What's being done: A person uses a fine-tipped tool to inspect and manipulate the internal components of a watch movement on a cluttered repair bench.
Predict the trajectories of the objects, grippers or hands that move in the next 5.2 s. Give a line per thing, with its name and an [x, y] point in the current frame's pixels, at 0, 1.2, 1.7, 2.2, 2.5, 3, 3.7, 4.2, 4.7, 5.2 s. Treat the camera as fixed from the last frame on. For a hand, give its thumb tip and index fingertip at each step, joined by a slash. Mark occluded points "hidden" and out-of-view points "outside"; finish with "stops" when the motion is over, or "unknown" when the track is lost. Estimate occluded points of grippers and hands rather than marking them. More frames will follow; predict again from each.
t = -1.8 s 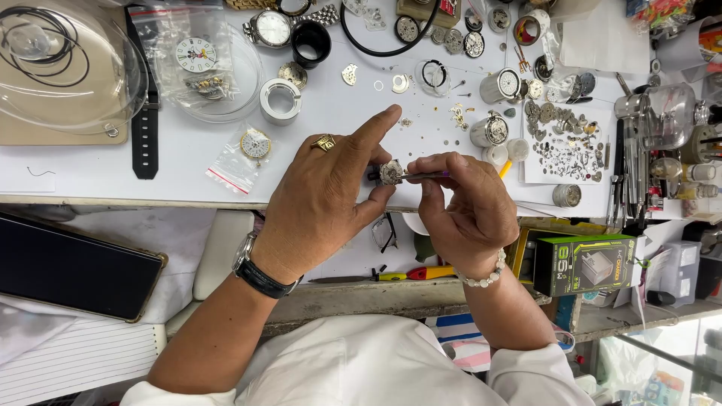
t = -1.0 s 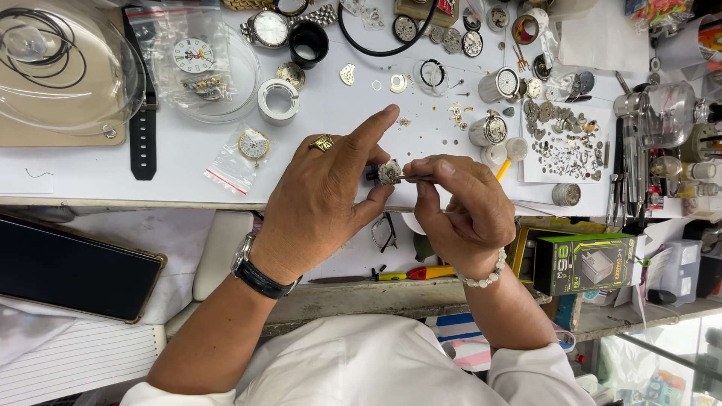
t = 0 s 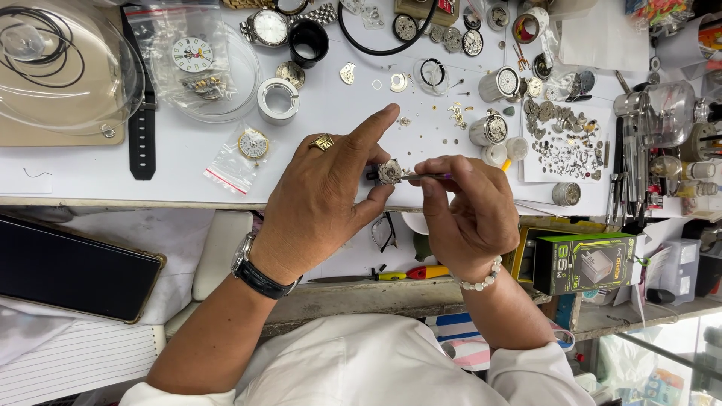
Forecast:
right hand: [431, 176]/[459, 165] [432, 176]/[443, 169] [434, 176]/[448, 169] [432, 176]/[447, 171] [432, 176]/[444, 169] [434, 176]/[455, 158] [431, 172]/[458, 154] [440, 180]/[473, 157] [432, 177]/[457, 157] [426, 178]/[445, 163]

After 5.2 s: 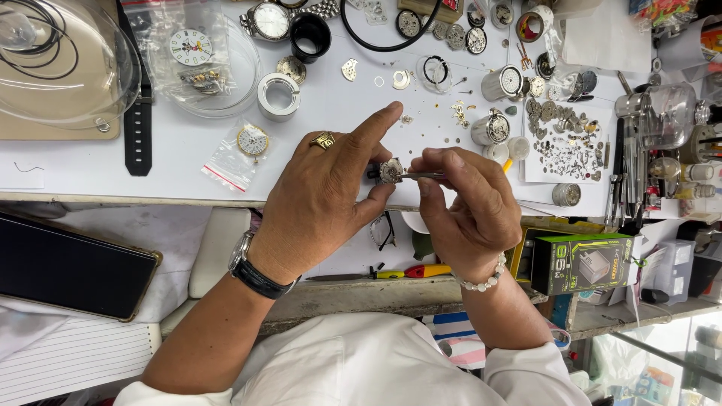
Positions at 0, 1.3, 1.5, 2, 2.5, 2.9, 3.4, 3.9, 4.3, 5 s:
precision screwdriver with purple end: [429, 175] [428, 168] [427, 168] [428, 170] [428, 175] [428, 176] [429, 175] [429, 175] [454, 175] [497, 182]
right hand: [430, 177]/[450, 162] [423, 167]/[453, 149] [424, 169]/[449, 150] [428, 171]/[451, 151] [431, 174]/[447, 159] [431, 175]/[449, 160] [439, 174]/[451, 156] [434, 176]/[452, 160] [466, 177]/[509, 154] [534, 207]/[533, 196]

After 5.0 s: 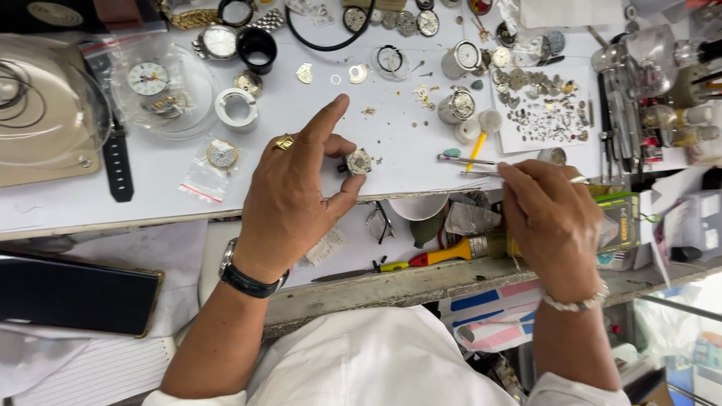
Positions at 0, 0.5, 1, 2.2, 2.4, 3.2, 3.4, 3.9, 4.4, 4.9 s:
steel tweezers: [496, 175] [523, 186] [432, 212] [448, 209] [446, 202] [417, 145] [407, 143] [402, 146] stops
left hand: [354, 173]/[340, 107] [357, 173]/[339, 103] [365, 172]/[336, 103] [363, 172]/[334, 102] [361, 176]/[333, 101] [340, 164]/[345, 151] [339, 165]/[342, 151] [344, 156]/[344, 156] [346, 163]/[343, 141] [361, 164]/[338, 104]
right hand: [509, 179]/[504, 168] [531, 184]/[533, 177] [425, 212]/[434, 207] [438, 206]/[446, 201] [436, 200]/[446, 195] [398, 152]/[395, 145] [387, 150]/[386, 146] [389, 152]/[376, 147] stops

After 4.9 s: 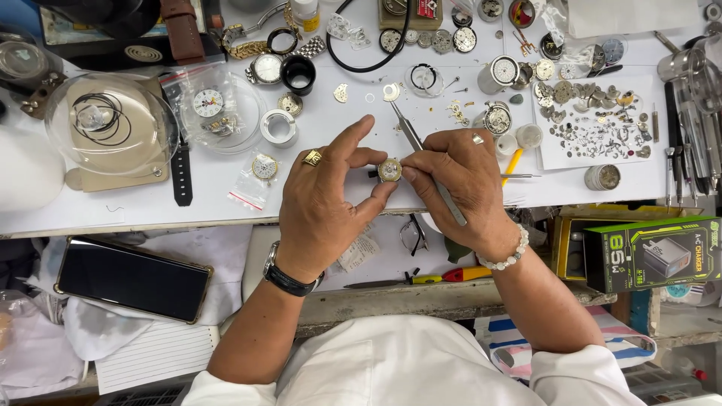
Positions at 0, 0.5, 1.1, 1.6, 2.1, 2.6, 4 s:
left hand: [389, 178]/[366, 124] [384, 177]/[376, 119] [386, 179]/[383, 122] [386, 176]/[384, 123] [385, 177]/[382, 130] [385, 180]/[383, 121] [364, 183]/[366, 126]
right hand: [412, 165]/[405, 163] [410, 170]/[410, 162] [410, 171]/[410, 167] [414, 169]/[409, 169] [413, 174]/[411, 173] [413, 172]/[410, 170] [389, 183]/[391, 165]

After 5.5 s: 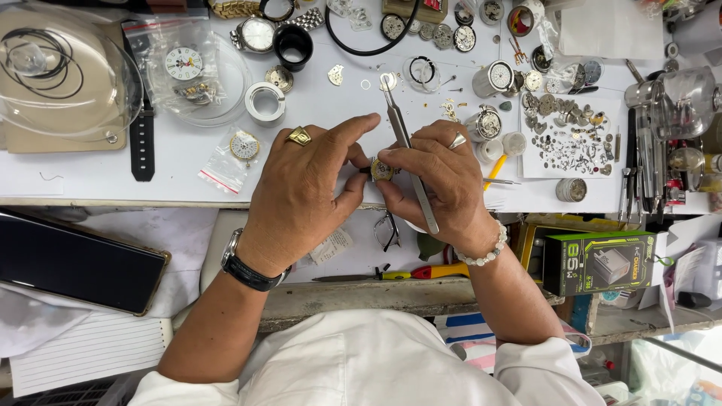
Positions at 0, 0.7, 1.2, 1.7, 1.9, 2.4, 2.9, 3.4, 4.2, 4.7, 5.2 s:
small movement holder with black knob: [368, 170] [372, 169] [372, 167] [372, 163] [371, 163] [367, 156] stops
steel tweezers: [410, 155] [409, 158] [412, 157] [469, 210] [457, 238] [437, 227] stops
left hand: [351, 170]/[371, 123] [358, 174]/[372, 140] [356, 193]/[375, 127] [378, 177]/[378, 112] [389, 195]/[371, 104] [377, 174]/[368, 102] [382, 183]/[365, 102] [373, 182]/[368, 102] stops
right hand: [377, 177]/[387, 157] [381, 172]/[390, 158] [378, 179]/[393, 156] [460, 212]/[472, 193] [447, 226]/[447, 222] [426, 215]/[431, 214] [425, 218]/[430, 215] [427, 222]/[432, 217] [423, 222]/[425, 219] stops

